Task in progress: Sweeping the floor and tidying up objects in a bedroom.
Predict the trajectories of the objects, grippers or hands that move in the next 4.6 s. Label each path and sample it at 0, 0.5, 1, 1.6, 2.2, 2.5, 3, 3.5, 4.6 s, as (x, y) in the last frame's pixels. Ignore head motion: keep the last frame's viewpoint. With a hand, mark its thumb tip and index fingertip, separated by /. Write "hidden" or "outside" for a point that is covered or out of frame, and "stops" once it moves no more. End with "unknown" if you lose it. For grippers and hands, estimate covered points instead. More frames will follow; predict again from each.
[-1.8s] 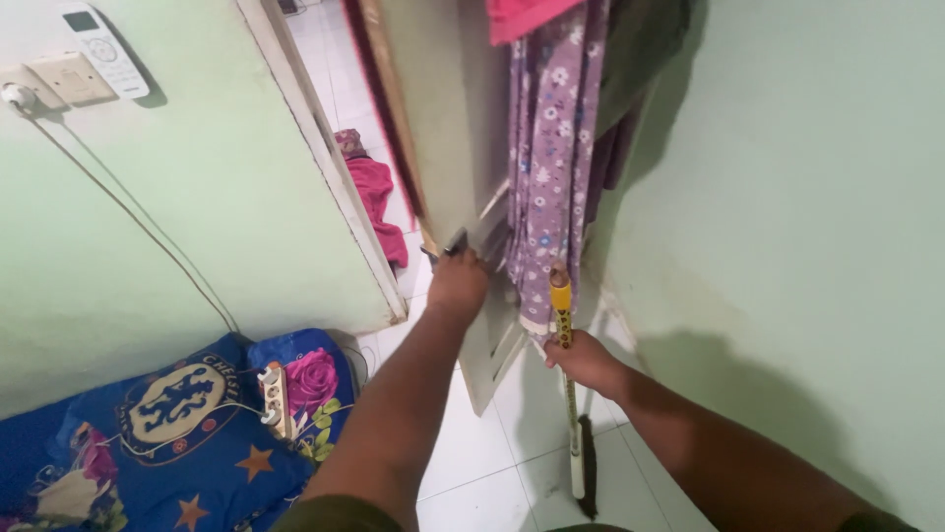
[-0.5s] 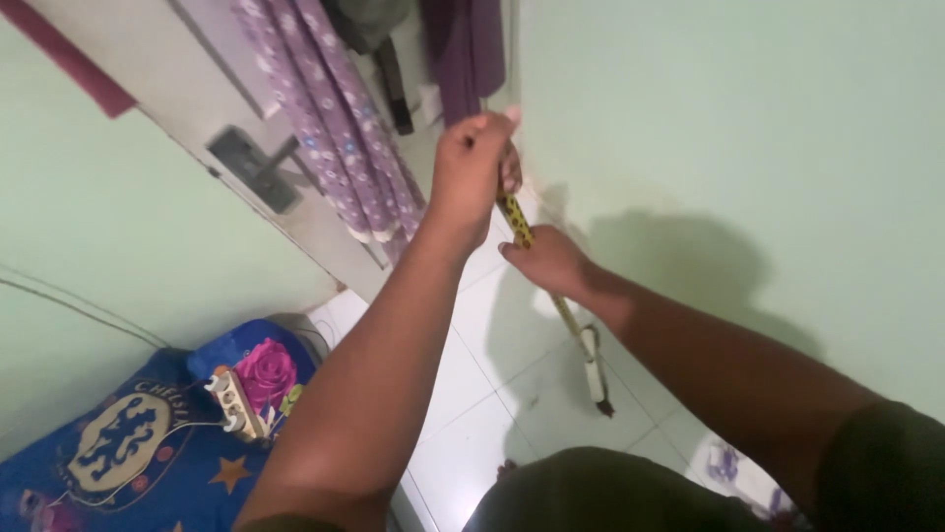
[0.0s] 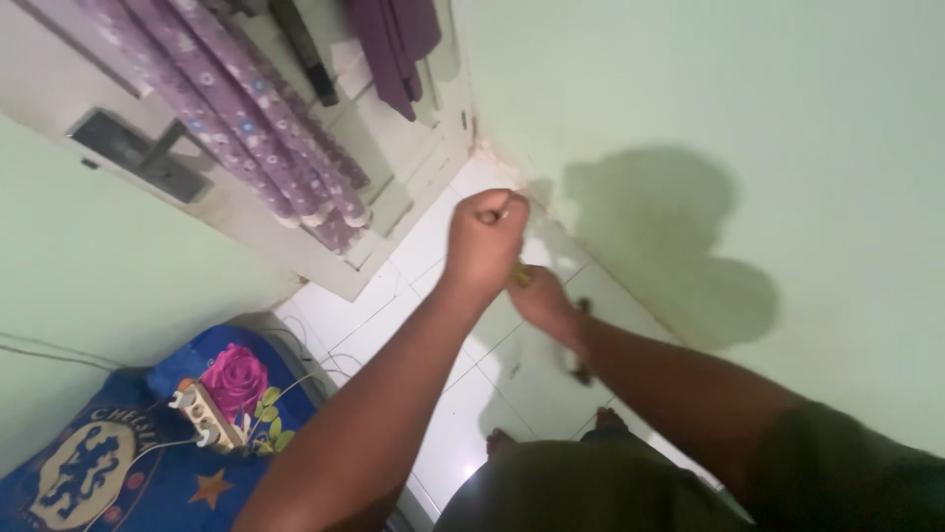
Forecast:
broom with yellow patterned handle: (526, 276) (566, 268) (596, 228) outside outside (519, 70) outside outside outside
left hand: (521, 203)/(514, 234) (580, 177)/(570, 213) (624, 173)/(605, 195) outside outside outside outside outside outside
right hand: (506, 278)/(512, 286) (532, 269)/(539, 275) (563, 238)/(563, 242) (540, 51)/(544, 62) (480, 62)/(497, 71) (492, 123)/(491, 129) (484, 42)/(502, 55) outside (550, 12)/(532, 30)

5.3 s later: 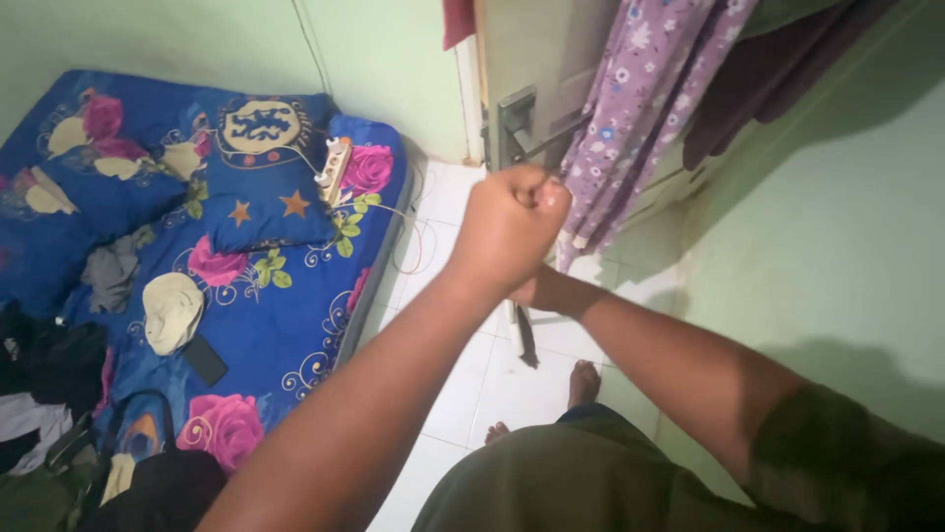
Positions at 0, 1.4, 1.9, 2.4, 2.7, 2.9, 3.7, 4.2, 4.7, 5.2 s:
broom with yellow patterned handle: (518, 322) (619, 144) outside outside outside outside outside outside outside outside
white door with metal handle: (591, 118) outside outside outside outside outside outside outside (582, 65) (582, 65)
left hand: (557, 189)/(548, 208) outside outside outside outside outside outside outside outside outside
right hand: (490, 297)/(475, 272) (595, 75)/(603, 62) outside outside outside outside outside outside outside outside

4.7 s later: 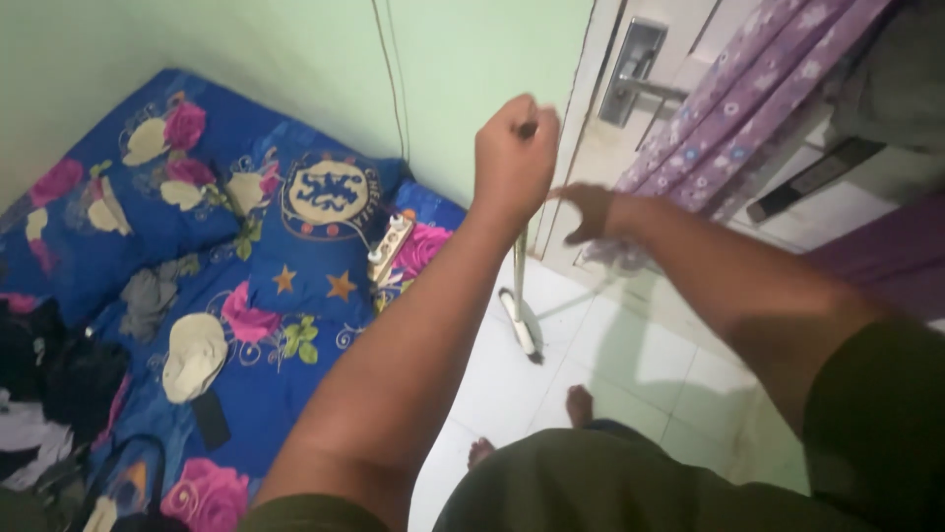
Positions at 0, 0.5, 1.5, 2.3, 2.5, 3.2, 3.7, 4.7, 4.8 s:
broom with yellow patterned handle: (520, 259) (656, 387) outside outside outside outside outside hidden outside
left hand: (549, 110)/(530, 140) (904, 372)/(866, 373) outside outside outside outside unknown
right hand: (568, 244)/(545, 197) (645, 438)/(617, 409) outside/(740, 531) outside outside outside outside outside outside

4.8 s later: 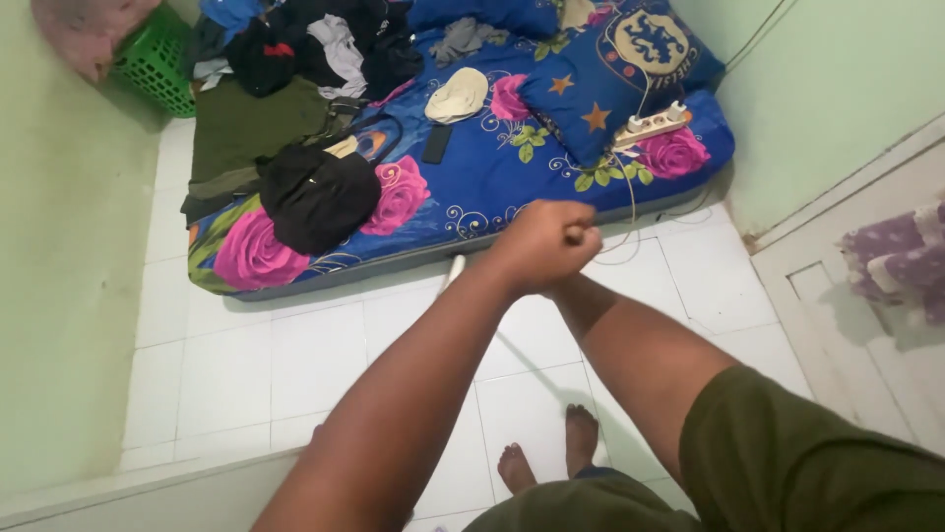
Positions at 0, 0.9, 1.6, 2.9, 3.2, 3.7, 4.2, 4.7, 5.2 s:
broom with yellow patterned handle: (456, 269) (752, 97) (916, 75) (651, 39) (816, 121) outside outside outside outside
left hand: (592, 236)/(576, 240) outside outside outside outside/(917, 6) outside outside outside outside
right hand: (538, 237)/(501, 218) (733, 65)/(690, 66) (850, 118)/(854, 128) (643, 75)/(643, 100) (787, 160)/(783, 172) outside outside outside outside

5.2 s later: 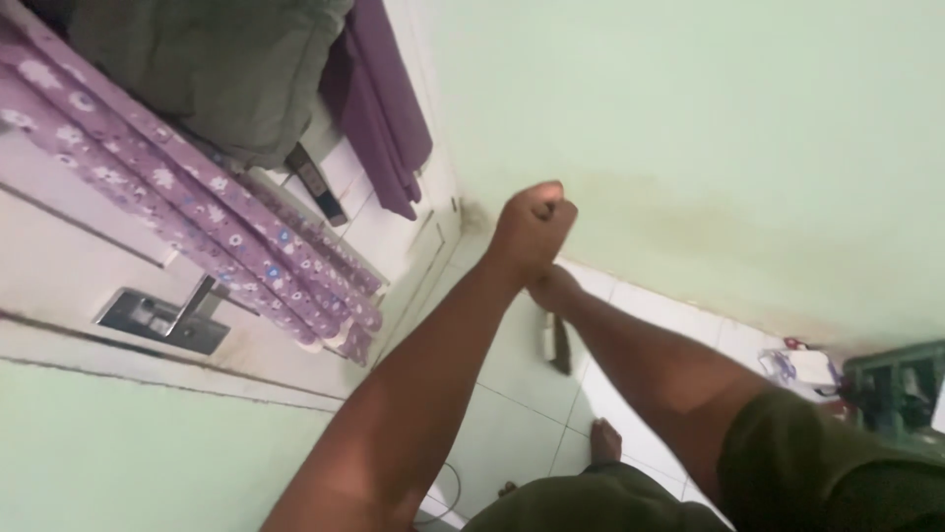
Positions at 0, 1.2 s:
broom with yellow patterned handle: (551, 322) outside
left hand: (566, 208)/(549, 222) outside
right hand: (513, 266)/(512, 272) outside

